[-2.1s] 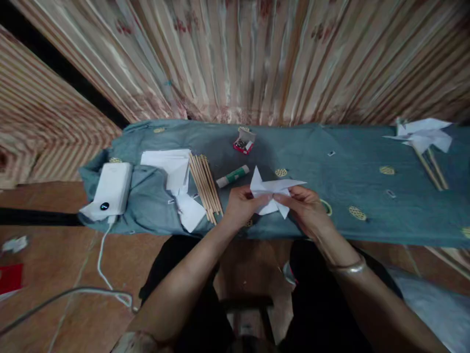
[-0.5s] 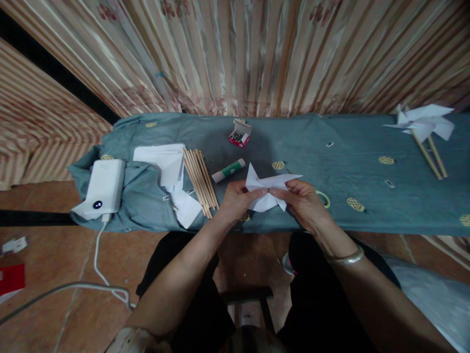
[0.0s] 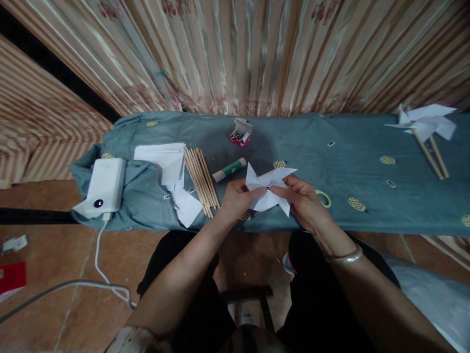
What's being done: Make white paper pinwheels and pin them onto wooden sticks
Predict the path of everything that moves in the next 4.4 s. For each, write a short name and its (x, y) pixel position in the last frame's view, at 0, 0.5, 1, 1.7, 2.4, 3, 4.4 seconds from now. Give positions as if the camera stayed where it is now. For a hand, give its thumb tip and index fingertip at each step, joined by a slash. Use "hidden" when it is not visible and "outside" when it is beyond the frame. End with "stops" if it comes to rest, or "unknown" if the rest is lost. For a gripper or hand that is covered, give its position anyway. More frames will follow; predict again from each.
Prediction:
white paper pinwheel: (268, 188) (267, 189) (265, 192) (269, 193) (273, 193) (275, 193) (297, 220)
wooden stick: hidden hidden hidden hidden (215, 194) (218, 193) (262, 251)
left hand: (272, 190)/(266, 186) (271, 190)/(264, 182) (270, 195)/(261, 186) (253, 187)/(251, 185) (207, 177)/(213, 168) (208, 172)/(210, 166) (270, 235)/(269, 232)
right hand: (269, 191)/(270, 184) (267, 189)/(268, 181) (264, 194)/(266, 184) (269, 195)/(274, 186) (272, 194)/(277, 187) (275, 194)/(279, 186) (297, 223)/(301, 210)

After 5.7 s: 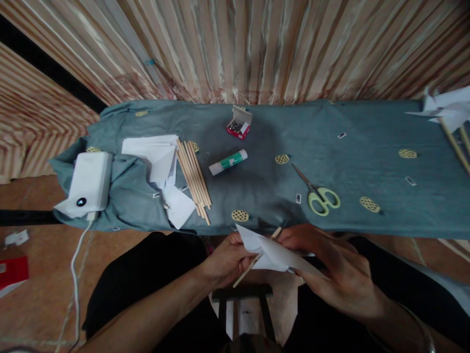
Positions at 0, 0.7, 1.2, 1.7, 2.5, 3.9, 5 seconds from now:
white paper pinwheel: (275, 255) (276, 253) (272, 229) (265, 221) (265, 220) (266, 219) (270, 145)
wooden stick: (256, 259) (256, 258) (248, 263) (245, 266) (250, 264) (252, 265) (261, 202)
left hand: (269, 253)/(266, 250) (269, 258)/(269, 244) (266, 244)/(266, 245) (266, 236)/(264, 240) (268, 237)/(266, 240) (268, 243)/(266, 243) (272, 191)/(266, 187)
right hand: (296, 251)/(284, 248) (296, 253)/(284, 243) (277, 228)/(278, 224) (269, 222)/(267, 216) (269, 217)/(264, 215) (268, 218)/(272, 209) (308, 163)/(299, 169)

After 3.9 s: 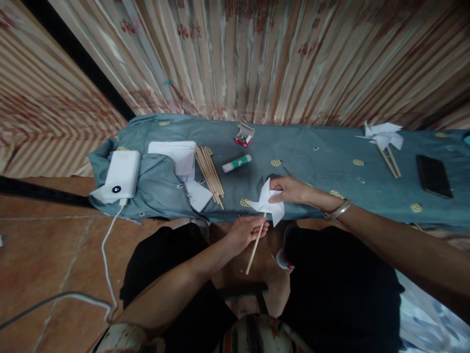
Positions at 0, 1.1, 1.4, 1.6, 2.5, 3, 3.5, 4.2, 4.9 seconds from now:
white paper pinwheel: (267, 203) (271, 148) (266, 135) (270, 132) (281, 139) (280, 139) (287, 144) (281, 138) (282, 138)
wooden stick: (257, 240) (265, 187) (266, 174) (267, 172) (271, 176) (271, 175) (274, 178) (270, 173) (271, 174)
left hand: (269, 218)/(268, 220) (273, 177)/(268, 177) (272, 164)/(267, 164) (272, 166)/(268, 167) (278, 177)/(272, 176) (277, 176)/(272, 176) (279, 179)/(275, 178) (274, 175)/(271, 173) (275, 176)/(272, 174)
right hand: (268, 202)/(270, 196) (294, 160)/(289, 166) (264, 186)/(264, 192) (263, 183)/(265, 189) (286, 156)/(286, 163) (315, 143)/(308, 155) (309, 149)/(310, 151) (292, 157)/(292, 160) (278, 162)/(279, 169)

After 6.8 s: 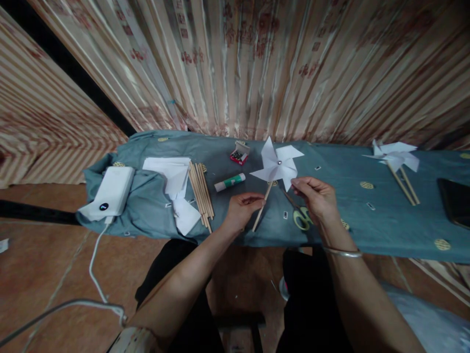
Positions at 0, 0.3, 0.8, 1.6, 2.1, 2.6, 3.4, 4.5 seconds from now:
white paper pinwheel: (279, 163) (278, 161) (280, 163) (287, 165) (291, 168) (314, 151) (293, 162) (285, 155)
wooden stick: (265, 198) (265, 197) (267, 198) (269, 200) (272, 201) (293, 189) (271, 197) (267, 192)
left hand: (269, 202)/(265, 198) (268, 201)/(265, 198) (270, 203)/(266, 200) (271, 205)/(269, 201) (273, 204)/(273, 201) (293, 192)/(294, 190) (274, 199)/(272, 196) (268, 195)/(267, 191)
right hand: (290, 181)/(293, 182) (283, 184)/(286, 185) (275, 187)/(279, 194) (307, 171)/(306, 174) (312, 172)/(309, 177) (345, 162)/(330, 168) (318, 169)/(315, 172) (285, 176)/(285, 187)

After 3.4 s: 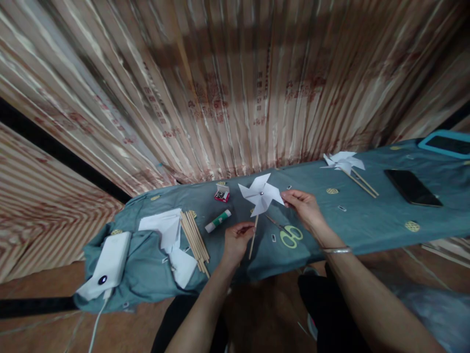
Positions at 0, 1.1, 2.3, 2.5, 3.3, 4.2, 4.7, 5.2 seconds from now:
white paper pinwheel: (261, 193) (253, 190) (257, 192) (256, 191) (254, 189) (248, 181) (296, 147) (333, 160)
wooden stick: (255, 227) (250, 223) (251, 224) (251, 223) (252, 221) (252, 213) (306, 175) (350, 176)
left hand: (257, 228)/(255, 225) (251, 225)/(250, 222) (254, 227)/(252, 224) (254, 226)/(252, 223) (253, 224)/(252, 222) (255, 216)/(252, 214) (259, 219)/(256, 216) (260, 220)/(257, 218)
right hand: (279, 195)/(281, 196) (255, 208)/(261, 215) (273, 193)/(275, 197) (273, 195)/(274, 199) (264, 202)/(265, 207) (250, 230)/(254, 235) (309, 190)/(312, 192) (348, 183)/(354, 186)

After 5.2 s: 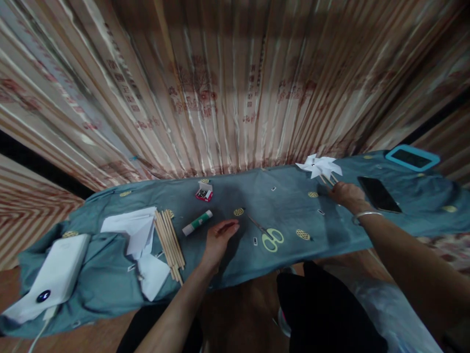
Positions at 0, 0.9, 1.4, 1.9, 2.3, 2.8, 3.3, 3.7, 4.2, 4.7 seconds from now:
white paper pinwheel: (316, 166) (307, 172) stops
wooden stick: (329, 182) (321, 191) stops
white paper square: (135, 226) (135, 226) (135, 226) (135, 226) (135, 226) (135, 230) (134, 232) (191, 230) (227, 244) (229, 240)
left hand: (241, 226)/(238, 222) (248, 237)/(246, 236) unknown
right hand: (327, 189)/(332, 192) (300, 197)/(302, 198) (221, 248)/(221, 253) (216, 249)/(217, 255) (217, 249)/(218, 255) (217, 250)/(217, 255) (217, 250)/(217, 255) (233, 240)/(228, 238) (241, 256)/(234, 257) (226, 266)/(213, 266)

